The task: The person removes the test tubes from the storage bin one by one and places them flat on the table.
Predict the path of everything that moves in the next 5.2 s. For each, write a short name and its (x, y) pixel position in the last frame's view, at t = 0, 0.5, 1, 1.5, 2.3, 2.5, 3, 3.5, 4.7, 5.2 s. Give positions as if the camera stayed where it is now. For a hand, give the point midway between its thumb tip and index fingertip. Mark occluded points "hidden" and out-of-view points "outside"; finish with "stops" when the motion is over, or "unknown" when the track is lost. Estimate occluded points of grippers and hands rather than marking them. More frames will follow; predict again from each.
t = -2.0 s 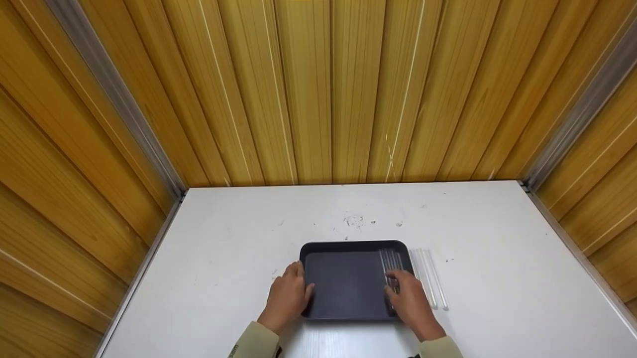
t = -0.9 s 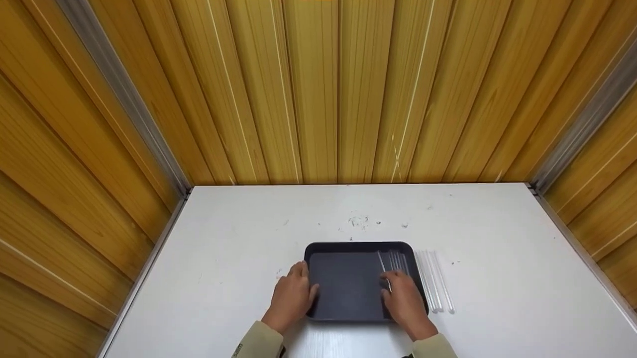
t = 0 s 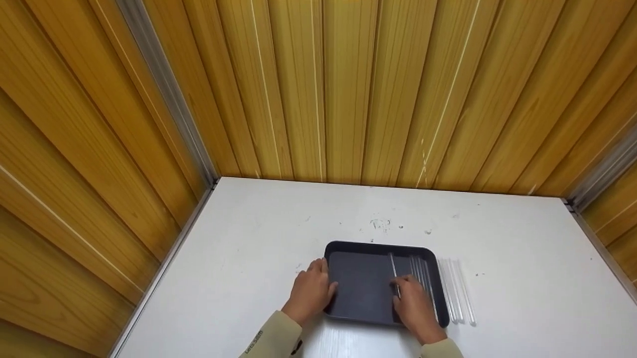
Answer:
clear glass test tube: (395, 275) (396, 274) (401, 272) (416, 272) (445, 278) (451, 279) (462, 284) (467, 290) stops
right hand: (398, 292) (400, 291) (405, 288) (419, 288) (446, 293) (453, 294) (466, 299) (471, 303) (478, 307) (476, 297)

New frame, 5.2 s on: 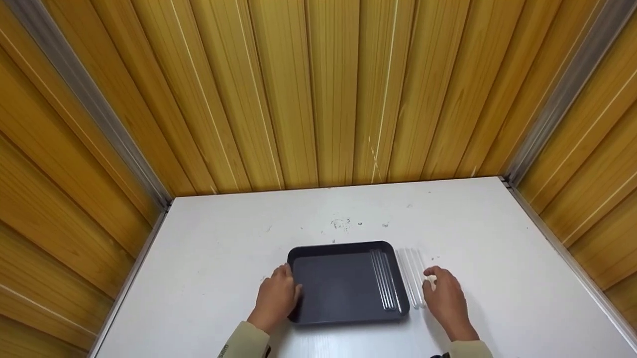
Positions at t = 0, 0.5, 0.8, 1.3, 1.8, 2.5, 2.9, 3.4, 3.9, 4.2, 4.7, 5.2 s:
clear glass test tube: (379, 280) (379, 280) (379, 280) (379, 280) (379, 280) (376, 274) (369, 271) (368, 273) (371, 267) (380, 264) (404, 264) (429, 272)
right hand: (431, 280) (414, 276) (406, 275) (390, 275) (385, 281) (380, 281) (375, 286) (374, 288) (377, 280) (386, 277) (411, 279) (434, 284)

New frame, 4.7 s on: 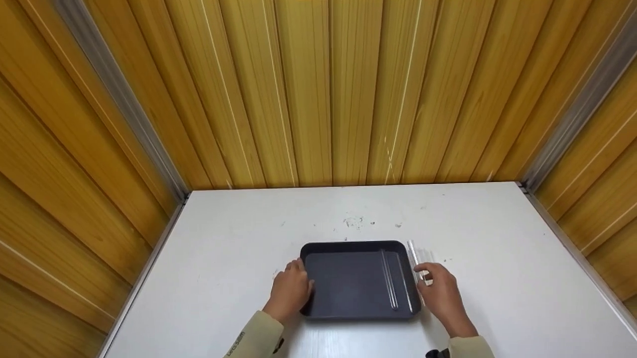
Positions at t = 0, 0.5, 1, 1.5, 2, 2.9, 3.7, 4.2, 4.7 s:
clear glass test tube: (417, 264) (442, 274) (444, 275) (445, 277) stops
right hand: (424, 279) (446, 285) (449, 284) (451, 284) (452, 284) (450, 276) (420, 268) (401, 270) (392, 275)

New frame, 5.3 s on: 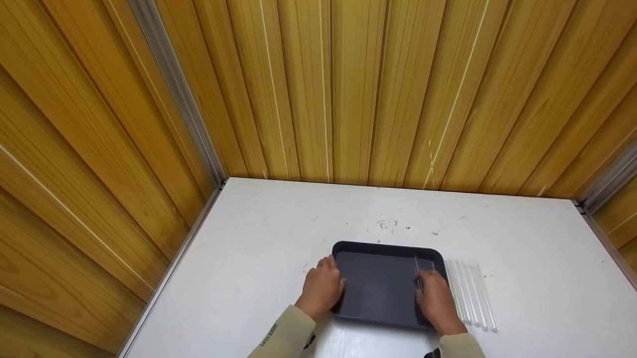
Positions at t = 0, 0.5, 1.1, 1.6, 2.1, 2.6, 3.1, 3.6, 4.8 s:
clear glass test tube: (419, 278) (420, 277) (420, 273) (423, 271) (427, 272) (439, 272) (446, 273) (452, 274) (469, 281)
right hand: (422, 287) (424, 287) (423, 284) (425, 282) (429, 282) (440, 281) (449, 284) (457, 285) (472, 291)

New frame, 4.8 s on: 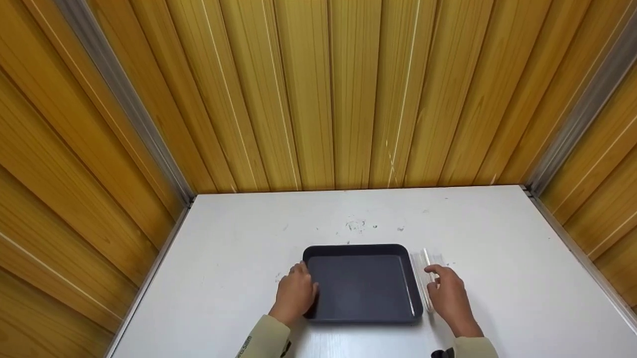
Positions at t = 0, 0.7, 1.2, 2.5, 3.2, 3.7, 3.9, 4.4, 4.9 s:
clear glass test tube: (431, 271) (439, 272) (448, 276) (453, 282) (457, 287) stops
right hand: (435, 280) (443, 281) (452, 284) (457, 283) (451, 279) (442, 278) (438, 278) (429, 276) (419, 274)

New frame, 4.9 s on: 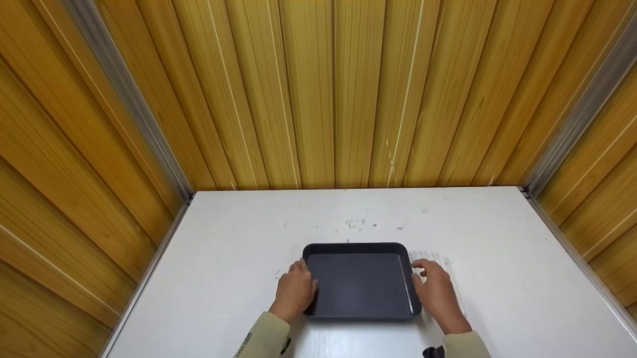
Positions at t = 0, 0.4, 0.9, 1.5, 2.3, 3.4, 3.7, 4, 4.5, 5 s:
clear glass test tube: (406, 284) (406, 284) (406, 284) (404, 282) (398, 279) (393, 278) (393, 278) (392, 278) (394, 278) (398, 276)
right hand: (418, 272) (411, 272) (400, 276) (396, 280) (396, 280) (397, 284) (397, 284) (396, 282) (400, 280) (406, 277)

